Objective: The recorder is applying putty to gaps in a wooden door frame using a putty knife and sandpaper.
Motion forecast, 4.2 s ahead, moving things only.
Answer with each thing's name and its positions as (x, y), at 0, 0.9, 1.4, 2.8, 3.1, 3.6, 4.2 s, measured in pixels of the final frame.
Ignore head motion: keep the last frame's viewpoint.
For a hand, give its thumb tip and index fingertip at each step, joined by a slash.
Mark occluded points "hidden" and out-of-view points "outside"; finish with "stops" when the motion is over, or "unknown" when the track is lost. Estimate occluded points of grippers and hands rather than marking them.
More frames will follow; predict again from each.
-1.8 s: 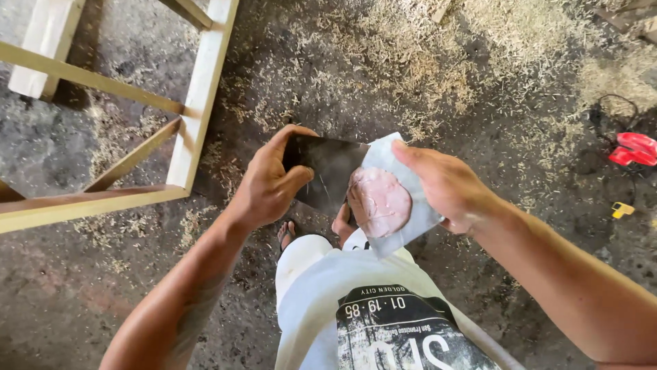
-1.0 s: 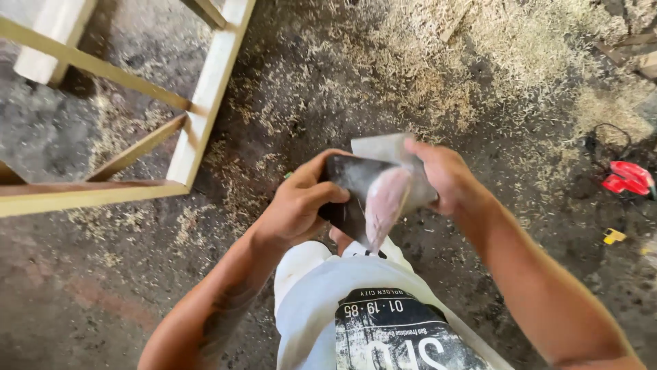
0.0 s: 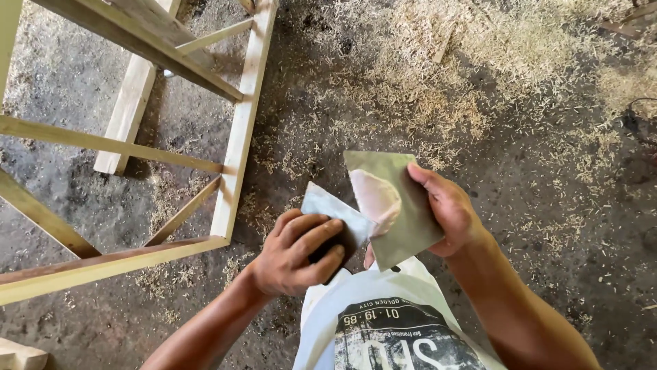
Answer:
small metal putty scraper with black grip: (334, 226) (351, 243) (360, 230) (421, 188) (434, 197) (444, 203) (427, 119)
wide metal plate with pink putty: (393, 208) (362, 198) (370, 203) (413, 200) (413, 207) (433, 194) (459, 122)
left hand: (341, 257)/(339, 252) (361, 271)/(362, 233) (368, 260)/(369, 222) (418, 225)/(427, 184) (424, 234)/(436, 198) (430, 222)/(462, 186) (428, 149)/(436, 141)
right hand: (417, 165)/(382, 176) (411, 191)/(372, 185) (419, 207)/(386, 203) (452, 210)/(424, 196) (454, 206)/(428, 194) (484, 166)/(436, 161) (509, 78)/(454, 83)

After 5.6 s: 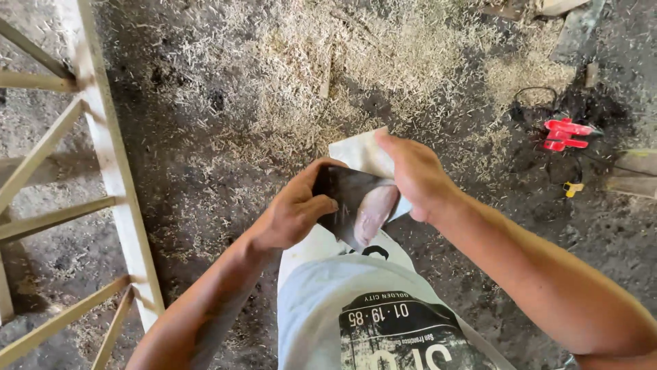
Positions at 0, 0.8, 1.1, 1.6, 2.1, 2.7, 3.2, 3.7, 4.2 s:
small metal putty scraper with black grip: (354, 203) outside outside outside outside outside outside outside outside
wide metal plate with pink putty: (372, 166) outside outside outside outside outside outside outside outside
left hand: (332, 204)/(346, 175) outside outside outside outside outside outside outside outside
right hand: (386, 134)/(370, 149) outside outside outside outside outside outside outside outside

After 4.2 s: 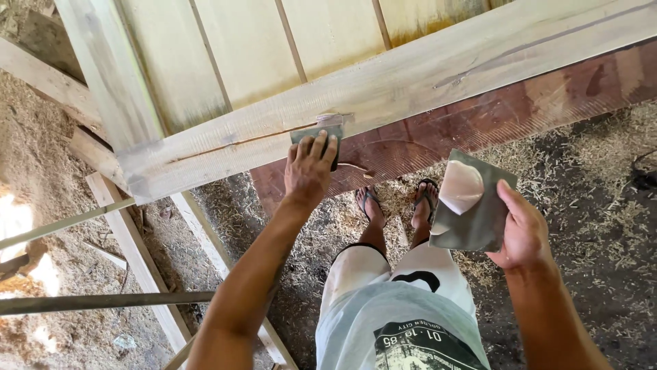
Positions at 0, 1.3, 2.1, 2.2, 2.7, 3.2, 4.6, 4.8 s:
small metal putty scraper with black grip: (316, 142) (317, 179) (292, 142) (299, 130) (305, 144) (342, 228) (286, 160) (288, 183)
wide metal plate with pink putty: (472, 202) (429, 206) (434, 202) (439, 208) (439, 223) (415, 223) (431, 233) (417, 228)
left hand: (328, 159)/(334, 136) (309, 200)/(331, 180) (287, 152)/(303, 137) (289, 138)/(305, 124) (314, 165)/(321, 137) (341, 260)/(364, 252) (301, 184)/(300, 154) (291, 197)/(299, 178)
right hand: (505, 183)/(478, 177) (465, 175)/(450, 183) (454, 172)/(419, 183) (457, 178)/(419, 185) (458, 196)/(415, 198) (430, 183)/(425, 193) (447, 200)/(427, 205) (432, 192)/(421, 206)

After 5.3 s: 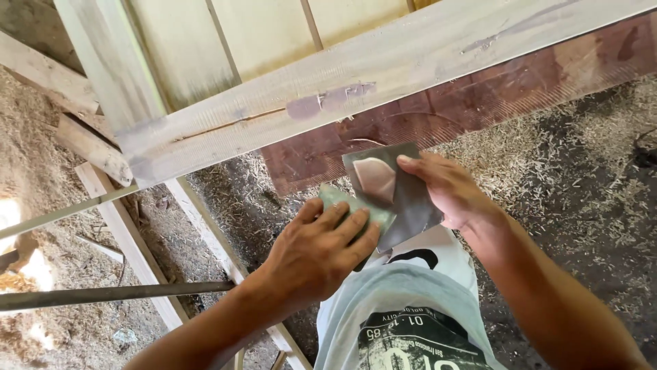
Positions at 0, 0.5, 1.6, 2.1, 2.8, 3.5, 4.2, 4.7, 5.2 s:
small metal putty scraper with black grip: (355, 221) (265, 122) (312, 203) (267, 170) (249, 141) (286, 203) (228, 135) (230, 156) (248, 195)
wide metal plate with pink putty: (395, 193) (419, 175) (377, 183) (384, 179) (399, 196) (373, 200) (408, 179) (400, 180) (343, 184)
left hand: (362, 244)/(372, 221) (256, 133)/(271, 119) (312, 220)/(334, 207) (261, 176)/(282, 169) (261, 163)/(264, 134) (295, 241)/(309, 221) (216, 141)/(229, 133) (235, 174)/(240, 150) (246, 224)/(266, 202)
right hand: (408, 160)/(396, 170) (436, 149)/(415, 158) (387, 146)/(381, 160) (390, 146)/(376, 156) (409, 163)/(403, 174) (364, 159)/(360, 169) (412, 144)/(404, 159) (395, 143)/(389, 160) (328, 143)/(328, 153)

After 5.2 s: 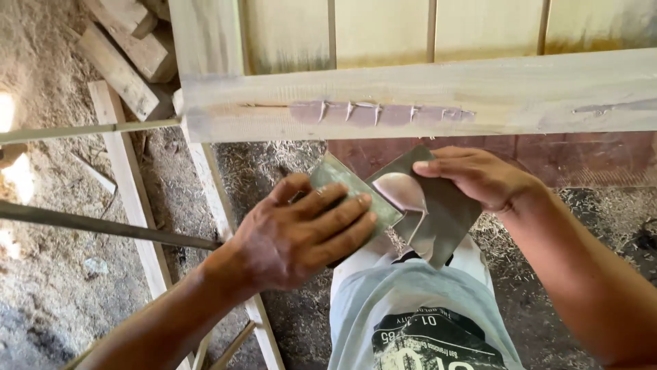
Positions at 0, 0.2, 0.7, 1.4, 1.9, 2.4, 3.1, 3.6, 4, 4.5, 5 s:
small metal putty scraper with black grip: (351, 201) (319, 194) (262, 114) (262, 144) (263, 192) (233, 128) (239, 147) (224, 188) (205, 179) (210, 152) (254, 177)
wide metal plate with pink putty: (423, 206) (395, 206) (374, 204) (372, 220) (327, 200) (349, 190) (345, 201) (266, 167) (286, 183) (301, 191) (313, 176)
left hand: (339, 229)/(373, 215) (314, 226)/(341, 211) (246, 120)/(268, 107) (265, 158)/(277, 144) (262, 217)/(279, 203) (222, 132)/(244, 123) (235, 158)/(246, 142) (231, 215)/(232, 201) (218, 196)/(209, 184) (194, 149)/(201, 118) (239, 172)/(249, 143)
right hand: (424, 162)/(413, 169) (392, 168)/(382, 179) (392, 170)/(377, 185) (386, 188)/(373, 195) (335, 163)/(328, 170) (370, 160)/(356, 172) (359, 170)/(354, 175) (285, 144)/(269, 149) (305, 142)/(299, 147) (311, 147)/(307, 153) (311, 130)/(306, 155)

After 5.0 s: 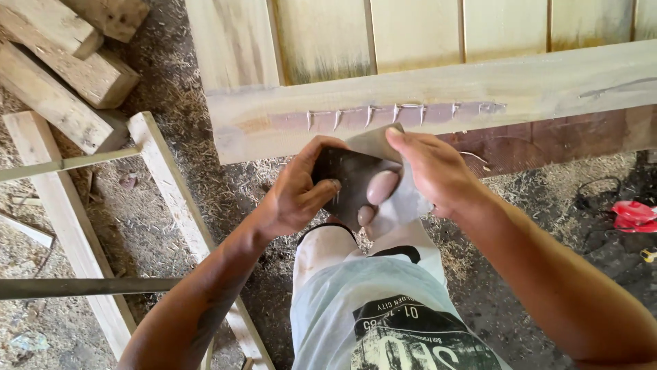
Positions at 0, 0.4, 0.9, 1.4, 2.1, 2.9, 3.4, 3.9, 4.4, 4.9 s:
small metal putty scraper with black grip: (354, 187) (370, 190) (447, 207) (371, 212) (424, 237) (452, 189) (526, 246) (365, 176) (362, 142) (503, 109)
wide metal plate with pink putty: (395, 180) (418, 176) (415, 167) (427, 193) (431, 169) (506, 181) (539, 172) (566, 201) (513, 260) (489, 297)
left hand: (333, 184)/(346, 153) (346, 190)/(358, 151) (430, 265)/(461, 261) (382, 244)/(388, 251) (423, 270)/(458, 227) (420, 226)/(456, 187) (519, 265)/(546, 261) (337, 195)/(347, 171) (344, 142)/(359, 139) (492, 92)/(511, 112)
right hand: (394, 133)/(381, 161) (425, 135)/(404, 150) (462, 136)/(419, 149) (477, 145)/(436, 149) (490, 155)/(455, 149) (566, 151)/(511, 140) (601, 158)/(557, 142) (621, 190)/(583, 165) (554, 266)/(538, 249) (519, 309)/(505, 290)

